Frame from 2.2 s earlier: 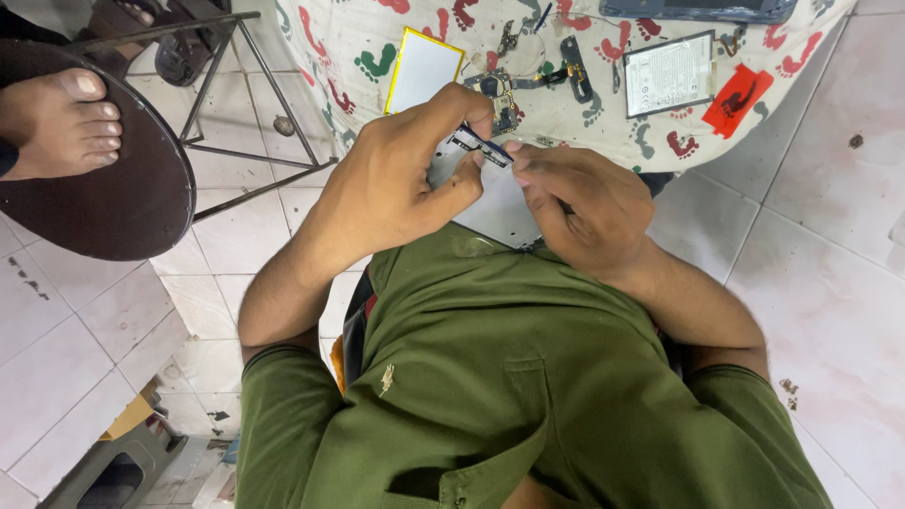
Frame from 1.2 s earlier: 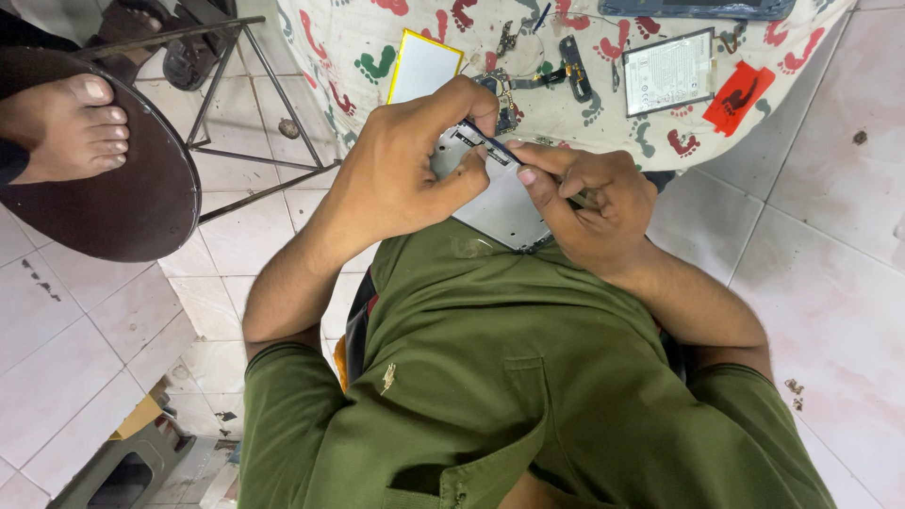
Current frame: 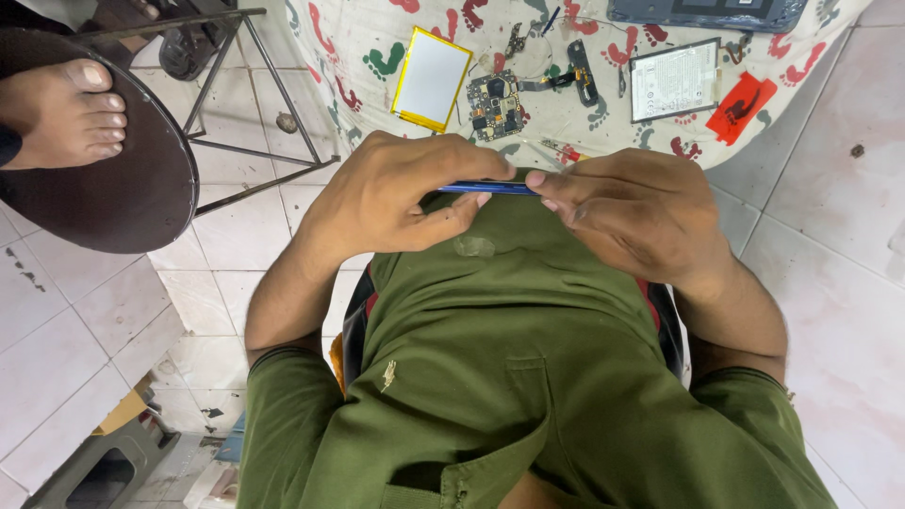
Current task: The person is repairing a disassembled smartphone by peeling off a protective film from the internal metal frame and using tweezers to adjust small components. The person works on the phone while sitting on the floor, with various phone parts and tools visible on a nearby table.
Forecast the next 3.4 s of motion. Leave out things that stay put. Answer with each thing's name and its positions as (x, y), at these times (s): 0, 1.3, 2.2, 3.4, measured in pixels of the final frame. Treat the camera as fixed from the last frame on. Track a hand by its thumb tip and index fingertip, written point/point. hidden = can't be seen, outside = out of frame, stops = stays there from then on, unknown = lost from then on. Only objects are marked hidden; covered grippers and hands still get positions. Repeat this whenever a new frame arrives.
blue-edged metal phone frame: (492, 188) (437, 109) (451, 35) (442, 44)
left hand: (484, 201)/(496, 167) (395, 126)/(395, 78) (408, 63)/(399, 6) (399, 73)/(388, 20)
right hand: (549, 208)/(583, 206) (662, 44)/(665, 37) outside unknown

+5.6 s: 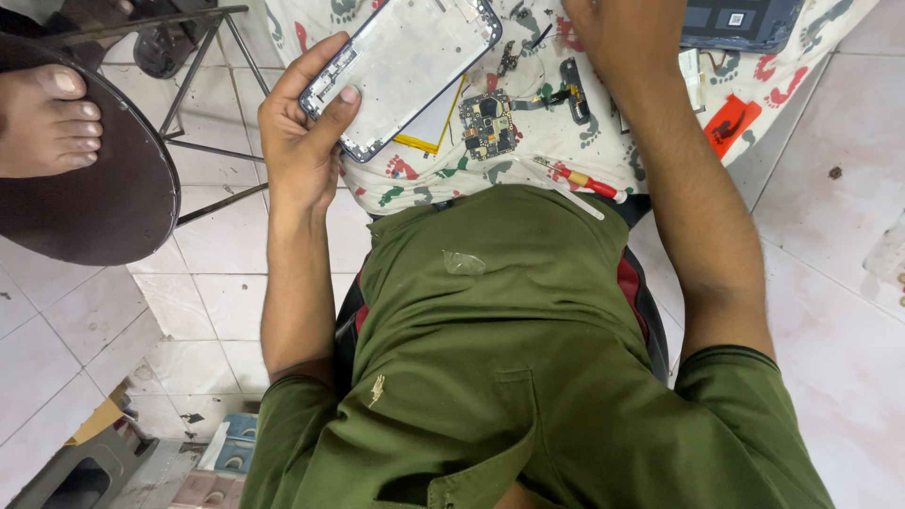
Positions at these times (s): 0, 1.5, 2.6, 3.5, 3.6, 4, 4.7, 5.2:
blue-edged metal phone frame: (402, 66) (410, 72) (564, 134) (575, 155) (558, 166) (545, 169) (537, 193) (532, 196)
tiny phone side button: hidden hidden (518, 152) (533, 145) (536, 144) (559, 144) (528, 158) (530, 157)
left hand: (362, 85)/(344, 30) (367, 98)/(350, 45) (512, 186)/(517, 121) (512, 184)/(516, 127) (511, 181)/(519, 123) (506, 179)/(520, 127) (512, 195)/(532, 136) (515, 195)/(529, 131)

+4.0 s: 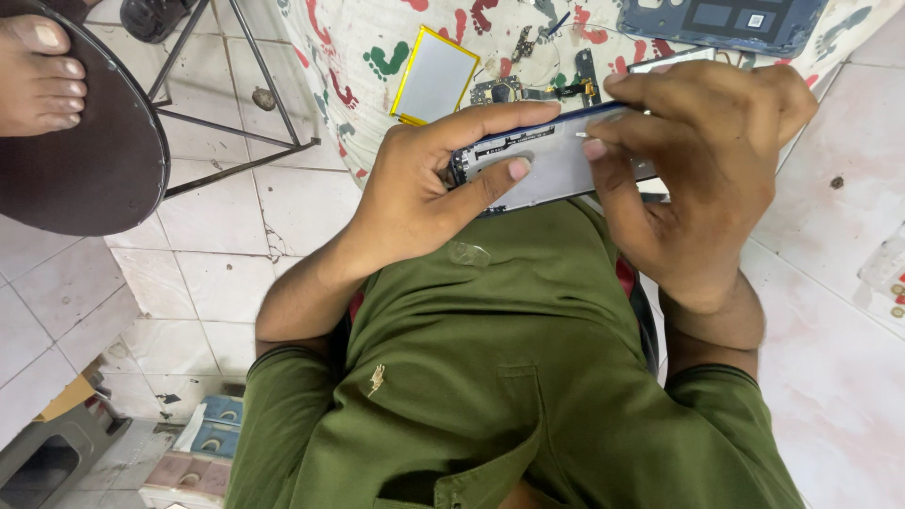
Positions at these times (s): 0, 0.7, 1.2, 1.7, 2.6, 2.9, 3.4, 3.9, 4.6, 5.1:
blue-edged metal phone frame: (566, 160) (556, 184) (551, 187) (562, 186) (566, 186) (560, 195) (557, 189) stops
tiny phone side button: (581, 134) (549, 147) (552, 146) hidden hidden hidden hidden hidden hidden hidden
left hand: (525, 168)/(544, 114) (531, 184)/(556, 125) (534, 185)/(553, 119) (534, 189)/(555, 124) (534, 196)/(555, 138) (532, 195)/(550, 145) (526, 202)/(557, 145) (532, 204)/(556, 156) (522, 203)/(552, 154) (521, 204)/(552, 155)
right hand: (598, 154)/(603, 143) (570, 167)/(584, 143) (572, 163)/(585, 145) (581, 161)/(590, 147) (561, 157)/(586, 141) (558, 156)/(587, 147) (559, 179)/(571, 134) (553, 180)/(568, 154) (546, 183)/(560, 152) (545, 184)/(558, 157)

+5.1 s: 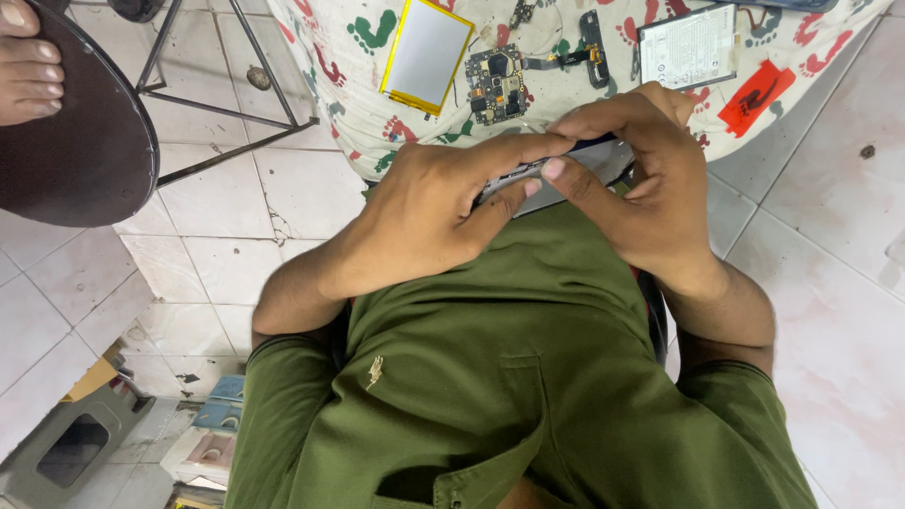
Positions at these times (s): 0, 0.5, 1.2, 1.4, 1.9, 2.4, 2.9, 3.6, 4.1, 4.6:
blue-edged metal phone frame: (563, 171) (564, 173) (562, 170) (569, 168) (557, 193) (560, 176) (559, 187) (553, 188) (551, 179) (547, 220)
left hand: (524, 192)/(557, 138) (527, 188)/(562, 134) (524, 192)/(556, 145) (520, 190)/(559, 151) (514, 196)/(544, 174) (528, 188)/(533, 153) (528, 180)/(523, 141) (532, 175)/(527, 139) (533, 157)/(523, 127) (528, 195)/(524, 167)
right hand: (551, 168)/(565, 138) (557, 164)/(565, 132) (547, 164)/(562, 134) (556, 171)/(579, 140) (576, 192)/(625, 160) (575, 178)/(605, 147) (565, 166)/(586, 152) (556, 168)/(581, 142) (554, 162)/(571, 134) (556, 212)/(559, 169)

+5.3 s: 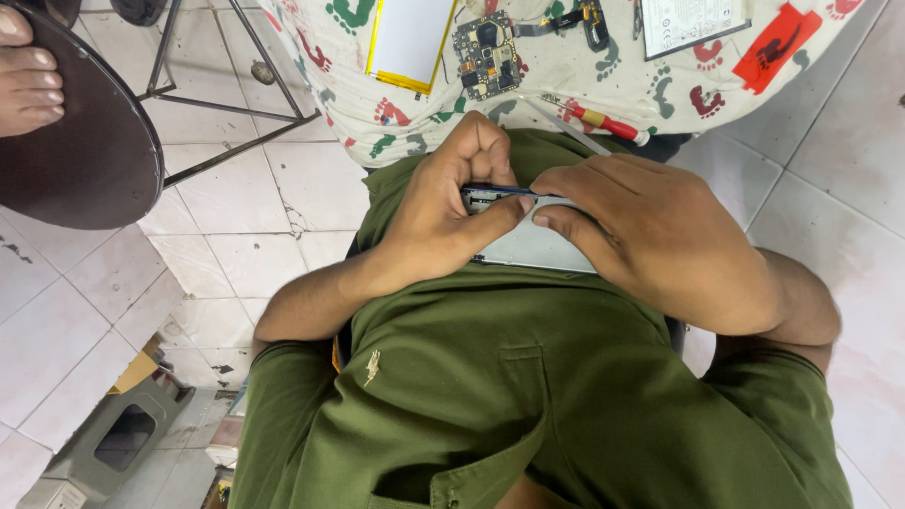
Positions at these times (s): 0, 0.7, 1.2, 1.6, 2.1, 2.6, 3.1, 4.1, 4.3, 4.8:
blue-edged metal phone frame: (537, 233) (536, 238) (540, 231) (535, 205) (538, 196) (540, 190) (541, 125) (550, 190) (564, 185) (568, 181)
left hand: (523, 203)/(504, 167) (518, 215)/(496, 178) (522, 211)/(499, 169) (519, 191)/(487, 156) (519, 180)/(500, 145) (520, 172)/(508, 137) (487, 83)/(507, 26) (508, 163)/(521, 98) (529, 168)/(519, 105) (543, 160)/(517, 107)
right hand: (546, 225)/(545, 186) (543, 233)/(538, 196) (546, 226)/(549, 190) (555, 197)/(553, 176) (550, 186)/(561, 151) (554, 173)/(565, 129) (554, 87)/(531, 54) (607, 173)/(610, 116) (611, 182)/(629, 115) (604, 180)/(626, 114)

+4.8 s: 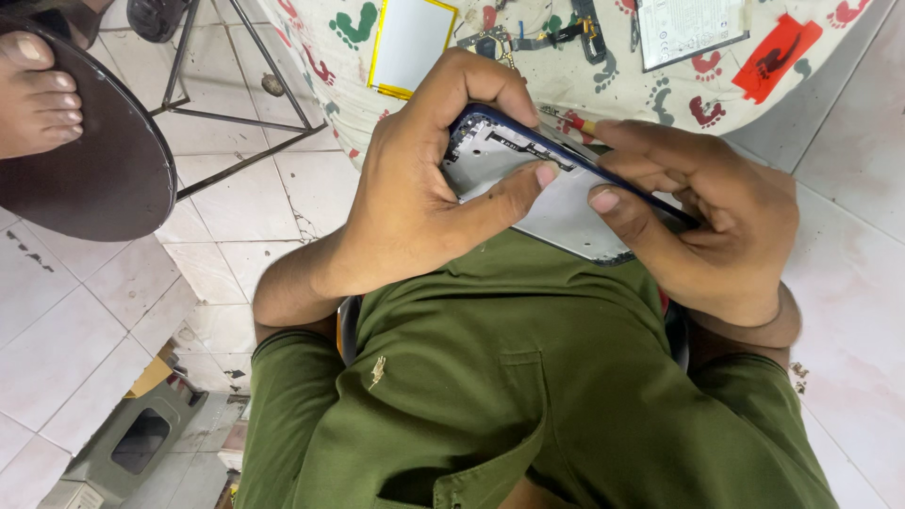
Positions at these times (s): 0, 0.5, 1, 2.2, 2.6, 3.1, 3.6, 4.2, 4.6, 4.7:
blue-edged metal phone frame: (566, 191) (550, 194) (565, 265) (481, 152) (407, 122) (425, 136) (501, 148) (493, 208) (497, 212) (502, 215)
silver tweezers: (565, 138) (565, 138) (565, 138) (565, 138) (565, 138) (568, 128) (661, 258) (588, 242) (606, 227) (610, 228)
left hand: (541, 171)/(514, 120) (535, 230)/(520, 77) (560, 283)/(569, 207) (464, 150)/(484, 138) (383, 110)/(308, 32) (393, 100)/(347, 37) (451, 116)/(439, 85) (472, 170)/(487, 150) (482, 175)/(491, 157) (486, 176)/(489, 159)
right hand: (601, 189)/(621, 125) (628, 177)/(639, 126) (636, 207)/(629, 174) (558, 146)/(581, 109) (593, 124)/(594, 104) (583, 139)/(587, 120) (634, 257)/(639, 220) (555, 219)/(555, 200) (567, 211)/(561, 193) (571, 207)/(562, 191)

